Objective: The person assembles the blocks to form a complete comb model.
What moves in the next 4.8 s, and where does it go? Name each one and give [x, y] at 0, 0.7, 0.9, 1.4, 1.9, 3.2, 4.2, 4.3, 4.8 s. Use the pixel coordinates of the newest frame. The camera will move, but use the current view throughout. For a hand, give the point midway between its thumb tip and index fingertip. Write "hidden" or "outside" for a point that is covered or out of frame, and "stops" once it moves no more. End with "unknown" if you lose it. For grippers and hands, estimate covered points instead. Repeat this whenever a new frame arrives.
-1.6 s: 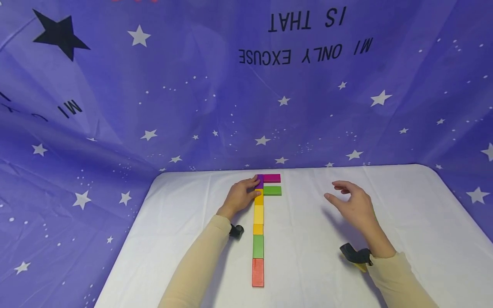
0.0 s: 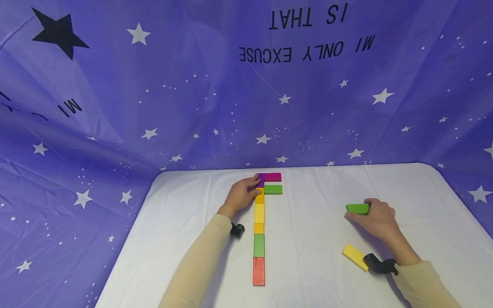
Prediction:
green rectangular block: [357, 209] [356, 206] [353, 205] [341, 201] [322, 200] [283, 203] [275, 202] stops
right hand: [359, 209] [356, 207] [354, 205] [338, 201] [320, 201] [281, 204] [274, 204] [275, 203] [279, 203]

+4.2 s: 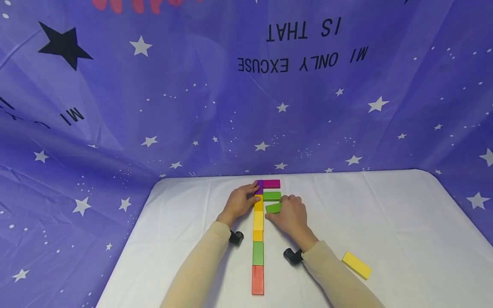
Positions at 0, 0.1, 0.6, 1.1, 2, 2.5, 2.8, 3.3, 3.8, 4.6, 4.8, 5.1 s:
yellow rectangular block: [357, 265] [357, 265] [357, 265] [357, 265] [357, 265] [357, 265] [357, 265] [357, 265] [357, 265] [355, 261] [353, 255] [352, 251]
right hand: [273, 210] [273, 209] [278, 209] [276, 209] [276, 208] [297, 210] [312, 214] [332, 236] [346, 251] [347, 261] [347, 257] [348, 251]

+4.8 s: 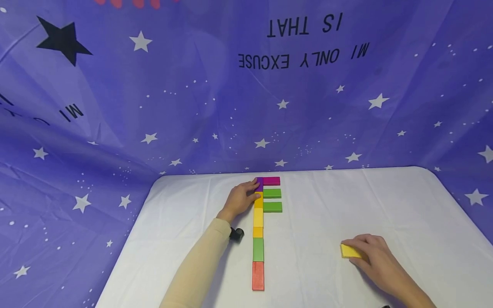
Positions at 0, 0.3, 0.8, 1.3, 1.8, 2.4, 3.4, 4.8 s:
yellow rectangular block: [353, 252] [352, 247] [352, 247] [349, 243] [335, 232] [319, 227] [292, 222] [278, 223]
right hand: [347, 254] [348, 247] [351, 247] [347, 243] [332, 234] [316, 227] [290, 223] [277, 223]

